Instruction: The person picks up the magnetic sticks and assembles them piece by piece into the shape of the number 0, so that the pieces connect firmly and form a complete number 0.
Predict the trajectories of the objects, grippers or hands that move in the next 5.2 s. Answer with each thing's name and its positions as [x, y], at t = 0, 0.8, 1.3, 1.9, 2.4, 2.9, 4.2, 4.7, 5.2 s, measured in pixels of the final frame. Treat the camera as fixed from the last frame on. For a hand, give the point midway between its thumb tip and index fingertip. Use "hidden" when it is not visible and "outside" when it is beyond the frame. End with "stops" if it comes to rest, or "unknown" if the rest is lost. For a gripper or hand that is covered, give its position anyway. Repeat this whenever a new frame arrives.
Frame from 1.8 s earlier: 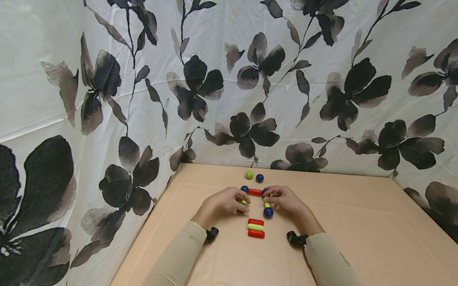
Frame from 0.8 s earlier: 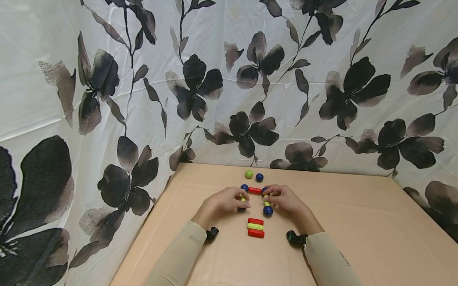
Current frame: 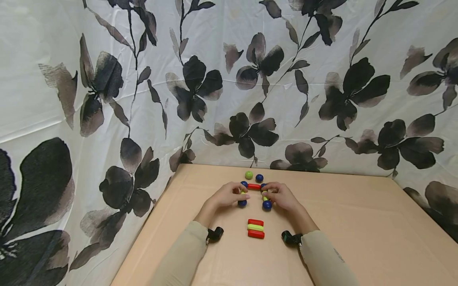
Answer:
red magnetic stick: [255, 222] [255, 222] [255, 222] [255, 222] [255, 221] [254, 215] [259, 201] [265, 204] [270, 215]
right hand: [262, 193] [266, 190] [259, 207] [253, 220] [253, 219] [251, 223] [255, 204] [262, 202] [263, 215]

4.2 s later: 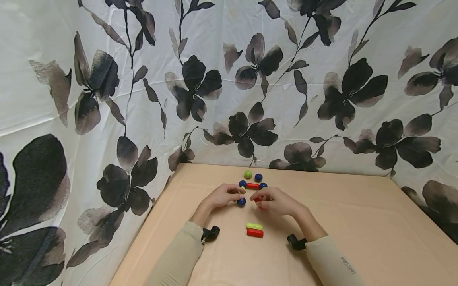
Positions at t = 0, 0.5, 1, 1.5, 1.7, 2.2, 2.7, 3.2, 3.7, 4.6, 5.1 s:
red magnetic stick: [258, 200] [264, 203] [269, 214] stops
left hand: [243, 195] [243, 195] [243, 195] [243, 195] [243, 196] [243, 196] [243, 196] [242, 194] [250, 207] [256, 234] [256, 234]
right hand: [253, 204] [261, 201] [262, 214] [262, 216] [262, 215] [265, 203] [263, 195] stops

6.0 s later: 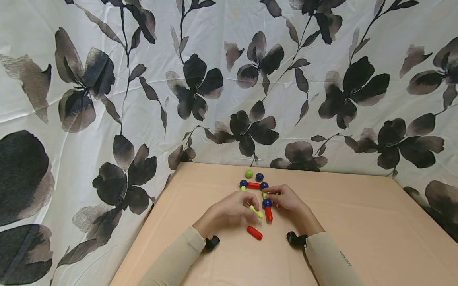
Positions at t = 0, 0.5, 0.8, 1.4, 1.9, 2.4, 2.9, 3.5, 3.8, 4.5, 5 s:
lime green magnetic stick: [256, 211] [254, 204] [253, 203] [251, 201] [250, 199] [250, 203] [244, 208] stops
left hand: [257, 215] [255, 208] [254, 207] [258, 207] [257, 201] [254, 201] [248, 214] [246, 216] [246, 215] [243, 195] [242, 194]

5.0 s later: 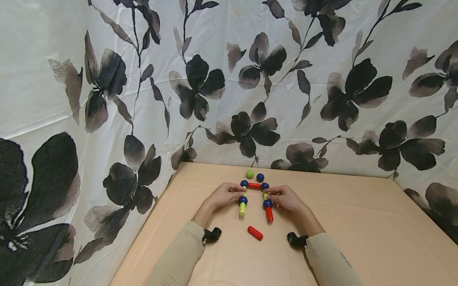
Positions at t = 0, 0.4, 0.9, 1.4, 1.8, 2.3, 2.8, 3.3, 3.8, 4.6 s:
blue magnetic ball: [260, 177] [260, 177] [260, 177] [260, 177] [260, 177] [260, 178] [260, 179] [261, 172] [263, 176] [263, 194]
right hand: [265, 196] [266, 194] [269, 182] [266, 176] [260, 174] [256, 178] [257, 180] [255, 172] [257, 176] [259, 197]

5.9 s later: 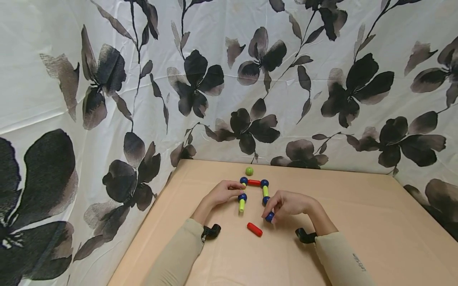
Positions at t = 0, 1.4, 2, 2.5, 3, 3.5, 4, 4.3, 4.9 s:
left hand: [242, 191] [243, 191] [242, 191] [243, 191] [243, 191] [243, 189] [246, 169] [250, 168] [253, 173]
right hand: [267, 221] [267, 227] [261, 215] [261, 198] stops

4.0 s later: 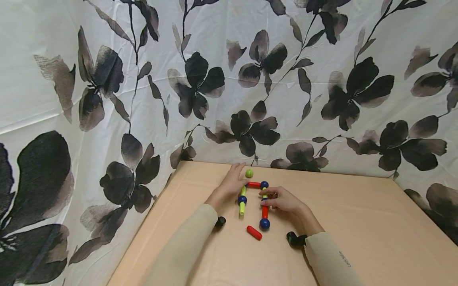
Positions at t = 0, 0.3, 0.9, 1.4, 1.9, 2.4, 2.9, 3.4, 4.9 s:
lime green magnetic ball: [249, 173] [249, 173] [251, 174] [251, 176] [249, 177] [247, 179] [239, 182] [242, 196] [241, 218]
left hand: [246, 171] [250, 170] [253, 175] [253, 180] [249, 173] [251, 178] [242, 182] [243, 195] [243, 223]

